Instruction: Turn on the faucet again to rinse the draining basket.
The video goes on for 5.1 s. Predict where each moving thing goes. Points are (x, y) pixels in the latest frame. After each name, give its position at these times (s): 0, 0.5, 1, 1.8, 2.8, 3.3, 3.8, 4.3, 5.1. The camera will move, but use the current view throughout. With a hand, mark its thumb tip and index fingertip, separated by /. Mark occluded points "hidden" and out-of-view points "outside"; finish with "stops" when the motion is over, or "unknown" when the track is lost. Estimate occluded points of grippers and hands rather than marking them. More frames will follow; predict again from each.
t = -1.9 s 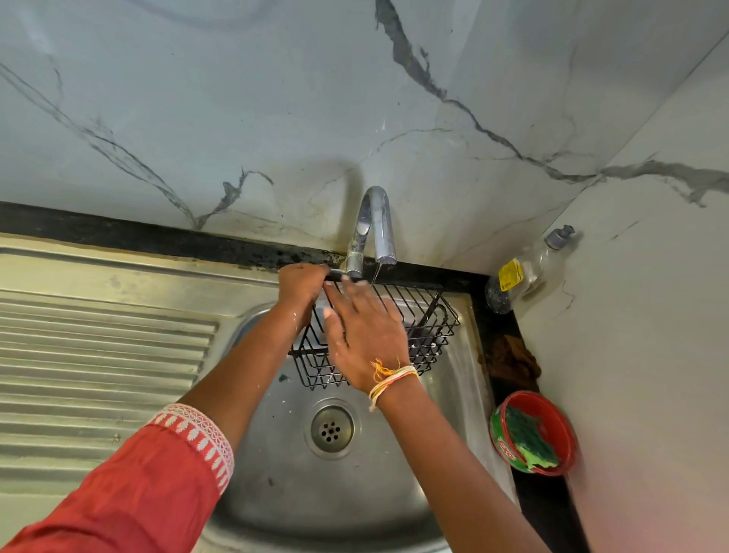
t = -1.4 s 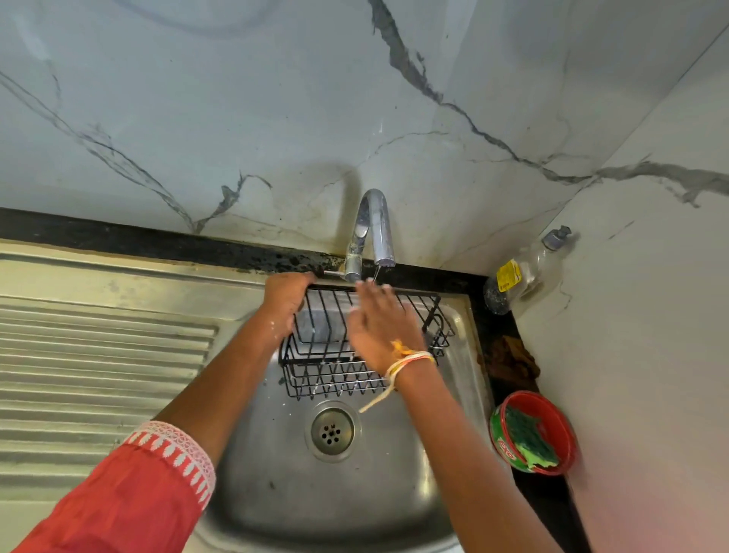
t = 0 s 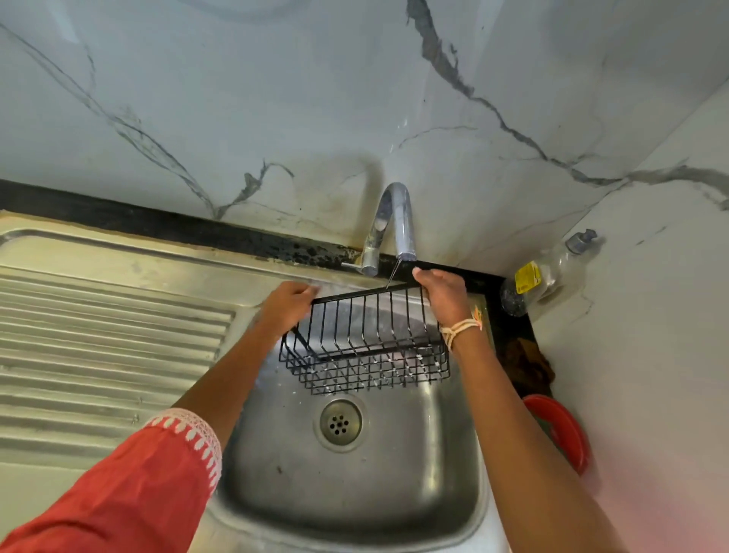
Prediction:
black wire draining basket: (367, 340) (359, 336) (366, 335) (365, 332) (366, 324) (375, 327) (378, 330) (356, 328) (374, 340)
left hand: (325, 283)/(324, 305) (356, 260)/(353, 279) (346, 258)/(348, 269) (344, 263)/(340, 274) (353, 262)/(343, 274) (333, 268)/(327, 272) (326, 275)/(319, 279) (315, 285)/(318, 311) (353, 274)/(348, 284)
right hand: (408, 271)/(421, 290) (386, 277)/(391, 279) (363, 301)/(373, 270) (389, 277)/(401, 266) (348, 317)/(376, 283) (366, 307)/(372, 276) (371, 303)/(387, 274) (380, 287)/(409, 260) (355, 314)/(367, 278)

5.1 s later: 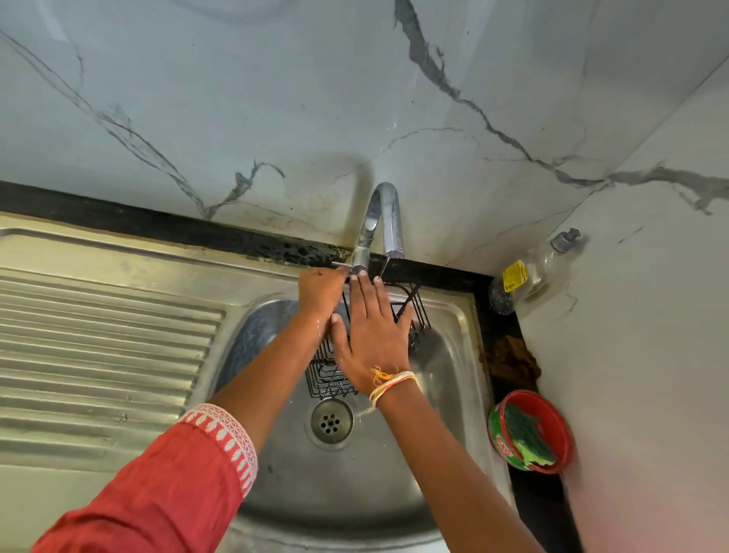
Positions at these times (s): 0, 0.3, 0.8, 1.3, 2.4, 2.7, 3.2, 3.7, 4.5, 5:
black wire draining basket: (364, 337) (354, 349) (361, 331) (363, 306) (353, 303) (370, 308) (377, 318) (354, 318) (367, 321) (355, 346)
left hand: (344, 272)/(339, 282) (326, 277)/(329, 285) (296, 297)/(289, 305) (289, 314)/(297, 311) (277, 303)/(273, 318) (295, 300)/(310, 299) (298, 305)/(328, 297) (281, 329)/(273, 335) (307, 302)/(310, 318) (380, 274)/(369, 261)
right hand: (345, 311)/(357, 276) (382, 289)/(394, 266) (386, 275)/(398, 280) (359, 298)/(388, 264) (396, 285)/(428, 263) (320, 285)/(348, 245) (306, 291)/(324, 248) (428, 285)/(441, 274) (432, 276)/(426, 299) (397, 282)/(387, 307)

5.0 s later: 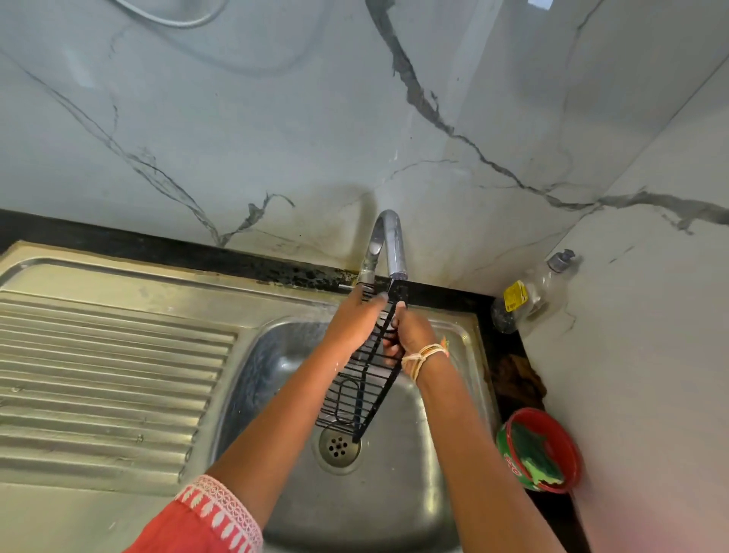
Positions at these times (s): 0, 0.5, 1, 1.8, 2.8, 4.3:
black wire draining basket: (362, 365) (369, 373) (381, 356) (377, 362) (355, 363) (370, 353)
left hand: (384, 295)/(373, 283) (380, 290)/(379, 291) (367, 274)/(379, 281) (366, 287)/(367, 304) (323, 287)/(320, 294) (356, 287)/(362, 313)
right hand: (401, 302)/(392, 326) (397, 301)/(385, 329) (397, 290)/(415, 333) (367, 286)/(370, 310) (361, 334)/(351, 316) (424, 283)/(426, 293)

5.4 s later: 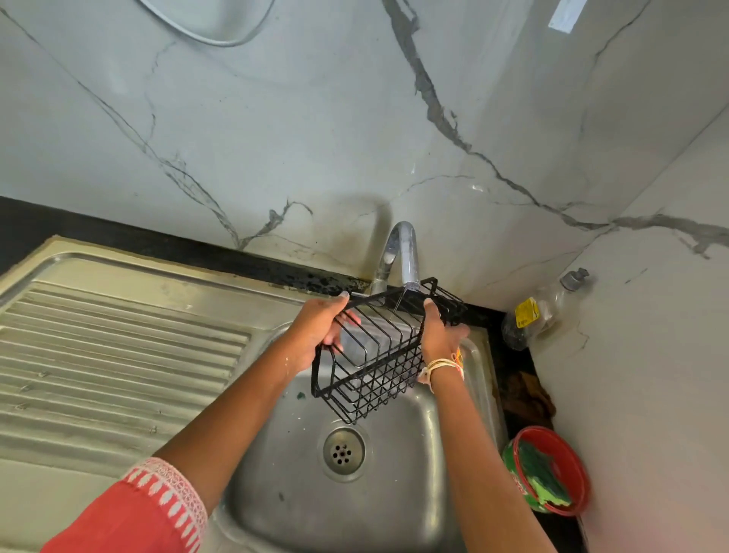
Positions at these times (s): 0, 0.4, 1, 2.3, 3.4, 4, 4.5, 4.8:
black wire draining basket: (382, 347) (383, 337) (390, 360) (389, 376) (406, 367) (407, 372) (390, 365) (389, 363)
left hand: (346, 295)/(359, 323) (353, 279)/(355, 301) (365, 282)/(355, 300) (356, 328)/(356, 338) (362, 352)/(377, 339) (366, 359)/(366, 352) (350, 355)/(362, 351) (349, 356)/(360, 355)
right hand: (426, 302)/(454, 325) (401, 306)/(423, 294) (349, 316)/(359, 296) (436, 359)/(424, 335) (386, 325)/(419, 300) (388, 332)/(427, 320) (352, 343)/(368, 304) (338, 355)/(349, 312)

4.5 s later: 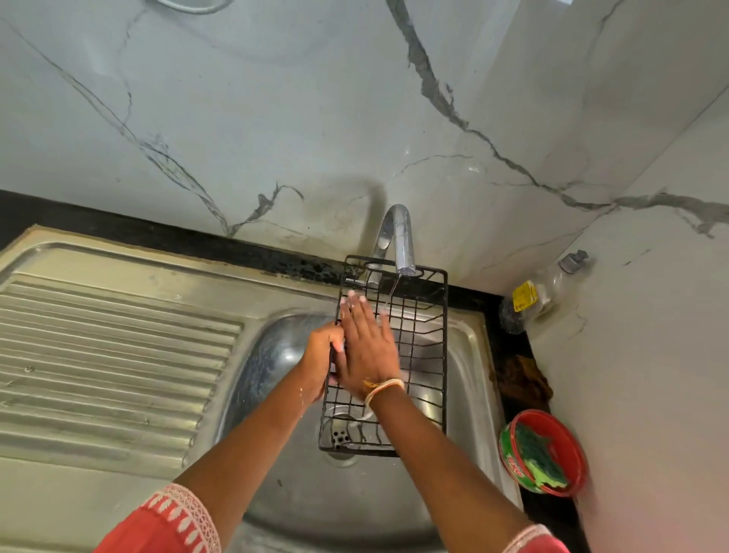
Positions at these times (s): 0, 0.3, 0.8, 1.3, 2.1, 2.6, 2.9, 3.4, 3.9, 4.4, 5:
black wire draining basket: (385, 353) (384, 351) (381, 344) (382, 335) (405, 361) (387, 350) (376, 331) (360, 302) (361, 301) (361, 298) (343, 306)
left hand: (344, 344)/(357, 340) (343, 345)/(355, 344) (339, 343)/(353, 327) (341, 337)/(357, 318) (358, 353)/(374, 345) (349, 341)/(356, 324) (336, 340)/(335, 305) (327, 306)/(314, 273) (326, 317)/(319, 281) (326, 315)/(316, 281) (323, 309)/(299, 281)
right hand: (346, 332)/(363, 292) (332, 344)/(343, 299) (356, 327)/(368, 293) (345, 375)/(344, 388) (358, 330)/(375, 293) (362, 329)/(387, 298) (363, 360)/(377, 316) (338, 389)/(333, 372) (360, 365)/(360, 350) (331, 377)/(333, 367) (380, 357)/(395, 326)

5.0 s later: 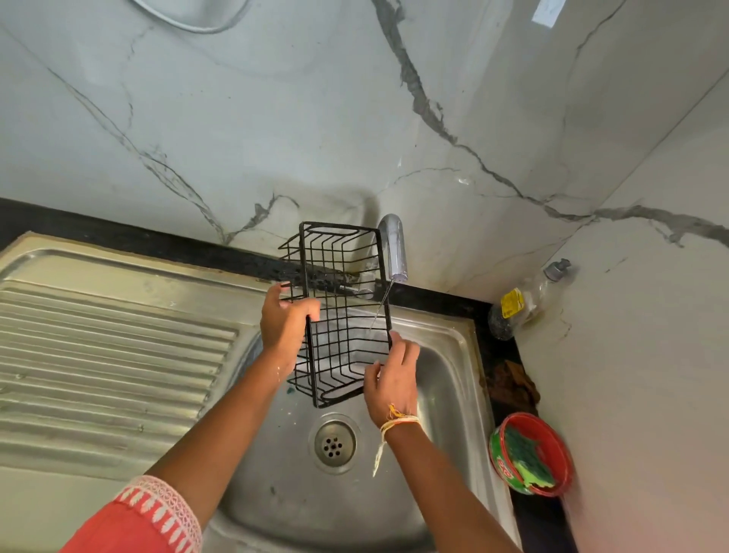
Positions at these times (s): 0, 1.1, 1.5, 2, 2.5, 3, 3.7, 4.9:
black wire draining basket: (338, 312) (346, 306) (346, 316) (342, 320) (383, 322) (383, 317) (365, 305) (372, 285)
left hand: (319, 314)/(295, 288) (250, 344)/(283, 342) (323, 371)/(312, 352) (294, 362)/(295, 326) (316, 344)/(325, 303) (315, 336)/(324, 295) (297, 330)/(304, 287) (311, 311)/(306, 286)
right hand: (374, 362)/(388, 332) (367, 331)/(351, 338) (356, 351)/(358, 341) (347, 345)/(365, 330) (377, 355)/(378, 340) (385, 352)/(394, 346) (333, 350)/(333, 324) (331, 369)/(342, 325)

